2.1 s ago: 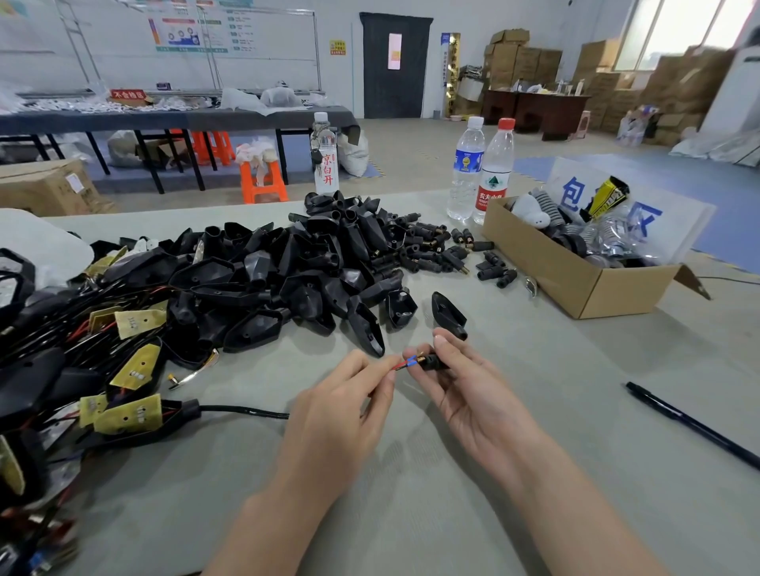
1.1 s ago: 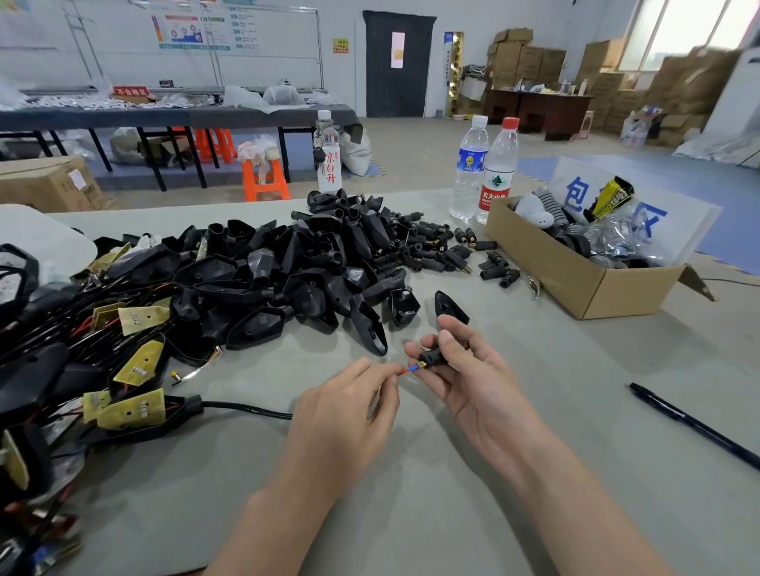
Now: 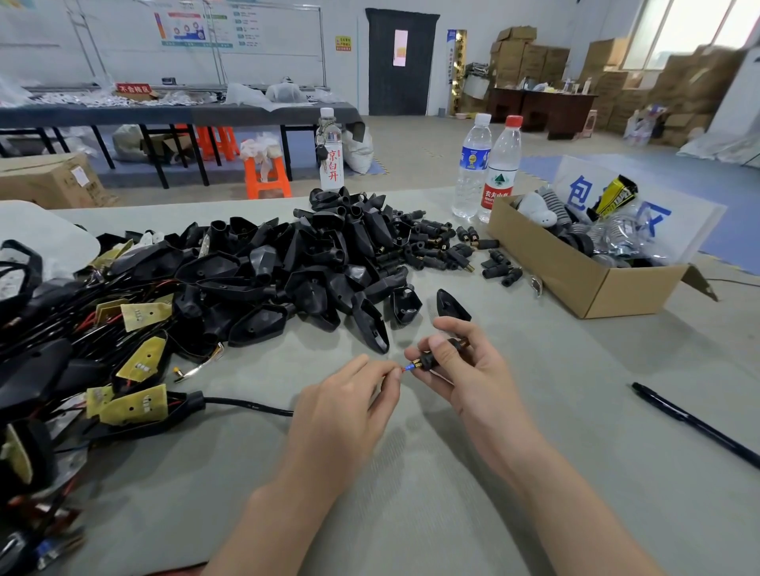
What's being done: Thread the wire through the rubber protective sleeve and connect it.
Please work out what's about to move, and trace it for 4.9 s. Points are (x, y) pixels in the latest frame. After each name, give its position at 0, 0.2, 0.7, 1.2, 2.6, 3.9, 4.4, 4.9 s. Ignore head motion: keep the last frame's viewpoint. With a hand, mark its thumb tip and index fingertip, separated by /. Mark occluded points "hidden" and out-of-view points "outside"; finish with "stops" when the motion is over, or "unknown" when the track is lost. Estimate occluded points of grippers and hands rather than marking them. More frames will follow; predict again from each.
black rubber protective sleeve: (435, 356) (433, 357) (434, 356) (434, 357) (422, 358) (413, 361) (420, 355) (422, 353)
left hand: (395, 370)/(398, 379) (401, 372)/(401, 383) (402, 374)/(398, 388) (403, 375)/(399, 390) (384, 359)/(375, 387) (386, 384)/(374, 399) (398, 373)/(386, 389) (398, 365)/(382, 374)
right hand: (433, 337)/(429, 323) (436, 336)/(429, 325) (436, 336)/(429, 323) (434, 335)/(428, 314) (425, 338)/(417, 332) (426, 343)/(398, 331) (437, 329)/(408, 321) (440, 330)/(414, 325)

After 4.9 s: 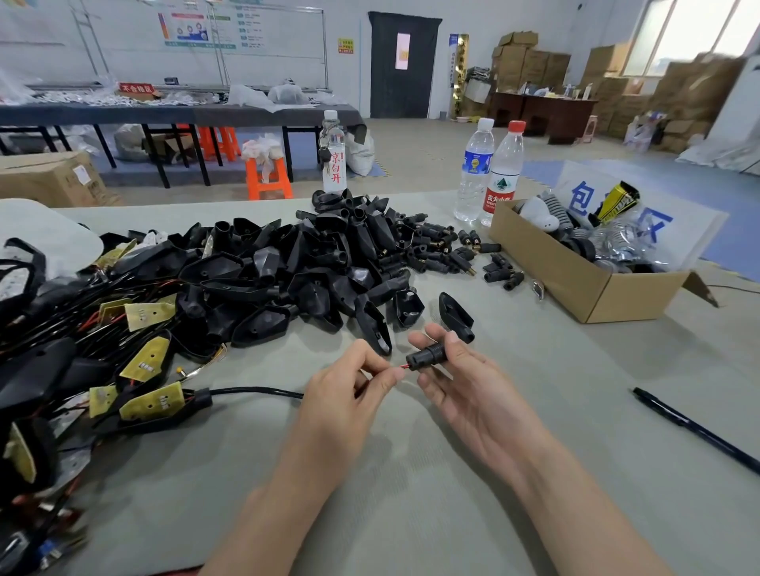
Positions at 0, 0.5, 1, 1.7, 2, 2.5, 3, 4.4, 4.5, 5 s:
black rubber protective sleeve: (426, 356) (415, 351) (423, 350) (416, 350) (414, 348) (411, 351) (425, 346) (419, 355) (418, 355) (426, 355)
black mirror housing with yellow board and cable: (156, 410) (152, 409) (160, 407) (162, 407) (163, 407) (172, 403) (182, 401) (195, 401) (195, 401) (219, 398)
left hand: (402, 368)/(387, 377) (385, 356)/(378, 369) (390, 362)/(390, 367) (387, 357)/(385, 369) (388, 358)/(390, 357) (385, 361)/(389, 364) (387, 360)/(389, 365) (389, 371)/(395, 369) (392, 368)/(395, 365) (399, 373)/(403, 366)

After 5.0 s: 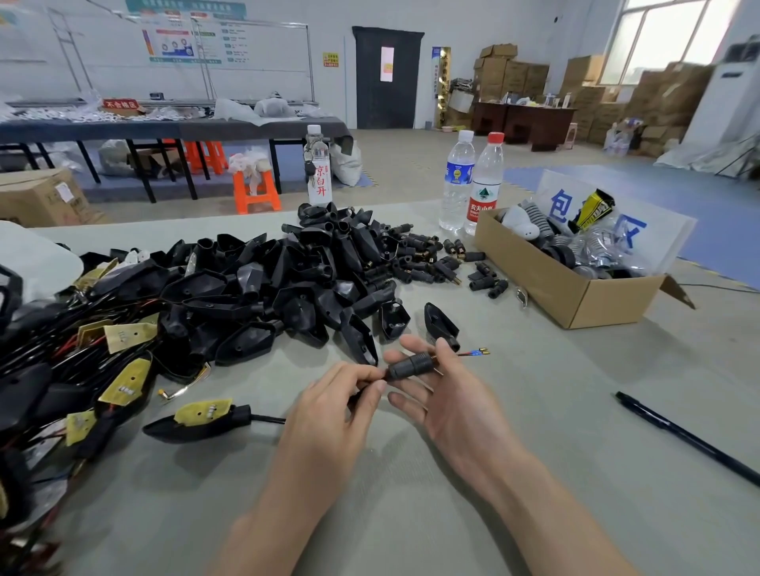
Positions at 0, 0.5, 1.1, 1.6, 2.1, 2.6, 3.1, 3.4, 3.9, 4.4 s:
black rubber protective sleeve: (410, 367) (410, 368) (407, 371) (408, 374) (399, 378) (382, 376) (369, 374) stops
black mirror housing with yellow board and cable: (198, 420) (199, 421) (199, 422) (204, 419) (214, 418) (237, 412) (271, 404) (275, 403) stops
left hand: (382, 387)/(386, 380) (382, 384)/(384, 379) (381, 385)/(382, 383) (378, 388)/(385, 386) (386, 392)/(386, 370) (373, 379)/(368, 382) (349, 381)/(339, 388) (352, 378)/(348, 385) stops
right hand: (439, 340)/(399, 342) (435, 347)/(410, 337) (436, 347)/(416, 345) (437, 347)/(420, 348) (442, 345)/(425, 344) (467, 334)/(449, 335) (492, 333)/(474, 332) (494, 329)/(474, 328) (414, 358)/(398, 360) (456, 339)/(439, 341)

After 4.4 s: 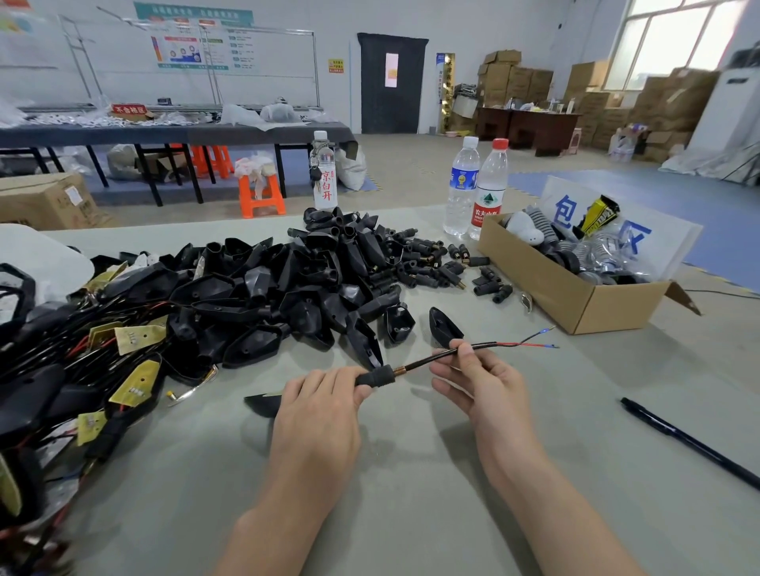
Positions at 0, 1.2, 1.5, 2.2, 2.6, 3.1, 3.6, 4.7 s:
black rubber protective sleeve: (376, 378) (404, 375) (395, 381) (387, 379) (389, 382) (384, 379) (387, 387) (390, 388)
black mirror housing with yellow board and cable: (285, 401) (331, 399) (336, 402) (336, 399) (336, 404) (332, 402) (335, 407) (337, 411)
left hand: (359, 382)/(360, 389) (371, 387)/(371, 387) (386, 400)/(374, 391) (381, 390)/(372, 383) (368, 407)/(371, 392) (373, 398)/(373, 381) (376, 404)/(378, 385) (377, 408)/(379, 388)
right hand: (461, 343)/(444, 345) (442, 352)/(426, 356) (450, 350)/(434, 353) (411, 361)/(392, 364) (411, 364)/(393, 365) (405, 365)/(389, 362) (399, 379)/(392, 370) (399, 388)/(389, 376)

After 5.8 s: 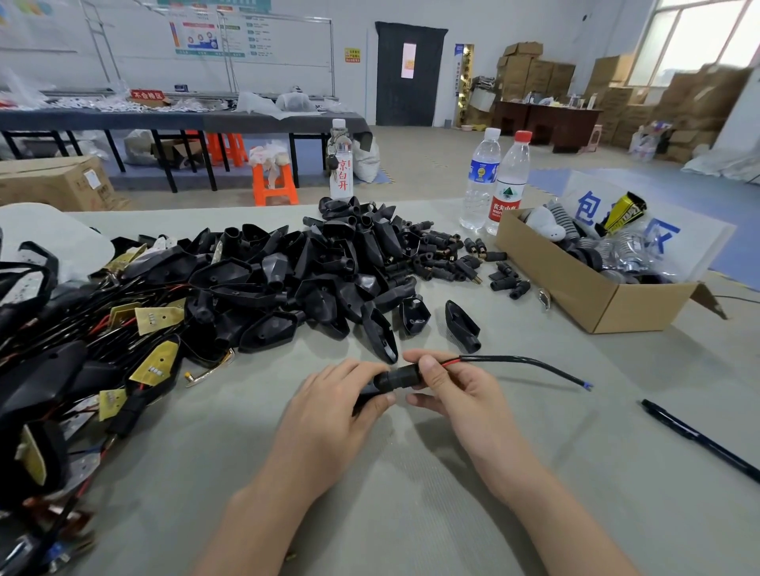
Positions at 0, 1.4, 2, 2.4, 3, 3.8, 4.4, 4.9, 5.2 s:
black rubber protective sleeve: (405, 376) (397, 377) (385, 382) (379, 384) (403, 365) (405, 362) (414, 359) (196, 325) outside
black mirror housing with yellow board and cable: (353, 395) (351, 396) (345, 398) (341, 398) (356, 367) (349, 360) (359, 360) (97, 314) outside
left hand: (396, 392)/(393, 379) (394, 393)/(391, 372) (404, 390)/(386, 381) (399, 392)/(379, 390) (387, 395)/(369, 335) (340, 369)/(349, 340) (344, 369)/(350, 346) (208, 351)/(242, 360) outside
right hand: (425, 359)/(403, 356) (433, 351)/(412, 360) (420, 358)/(401, 366) (421, 360)/(401, 370) (434, 352)/(412, 350) (445, 349)/(410, 349) (475, 343)/(445, 344) (258, 345)/(207, 339) outside

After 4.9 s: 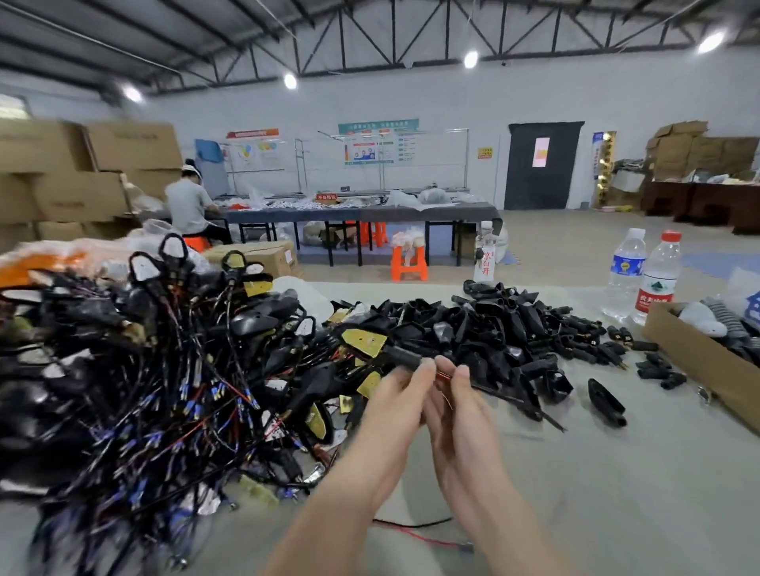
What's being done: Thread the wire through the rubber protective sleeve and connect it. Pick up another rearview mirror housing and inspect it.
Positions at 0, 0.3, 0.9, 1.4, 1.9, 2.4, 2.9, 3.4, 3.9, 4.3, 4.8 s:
black rubber protective sleeve: (405, 357) (248, 280) (235, 277) (226, 275) stops
black mirror housing with yellow board and cable: (362, 342) (203, 247) (221, 256) (230, 260) stops
white circuit board with black and red cable: hidden hidden hidden hidden hidden (318, 334) (340, 167) (352, 372) (344, 394) (330, 393) (332, 389)
empty black mirror housing: hidden hidden hidden hidden hidden hidden hidden hidden (476, 362) (474, 356) (490, 372)
left hand: (433, 367)/(447, 377) (263, 286)/(278, 304) (198, 255)/(196, 246) (364, 395)/(342, 392) (345, 353)/(339, 359) (329, 340)/(325, 334) (337, 151)/(345, 157) (347, 363)/(358, 360) (380, 383)/(388, 388) (362, 379)/(370, 385) (366, 379)/(360, 382)
right hand: (457, 369)/(430, 362) (263, 355)/(239, 350) (405, 330)/(392, 317) (453, 392)/(448, 367) (438, 386)/(432, 359) (445, 368)/(441, 338) (428, 349)/(424, 326) (455, 361)/(444, 355) (468, 342)/(459, 347) (429, 337)/(438, 359) (506, 368)/(491, 354)

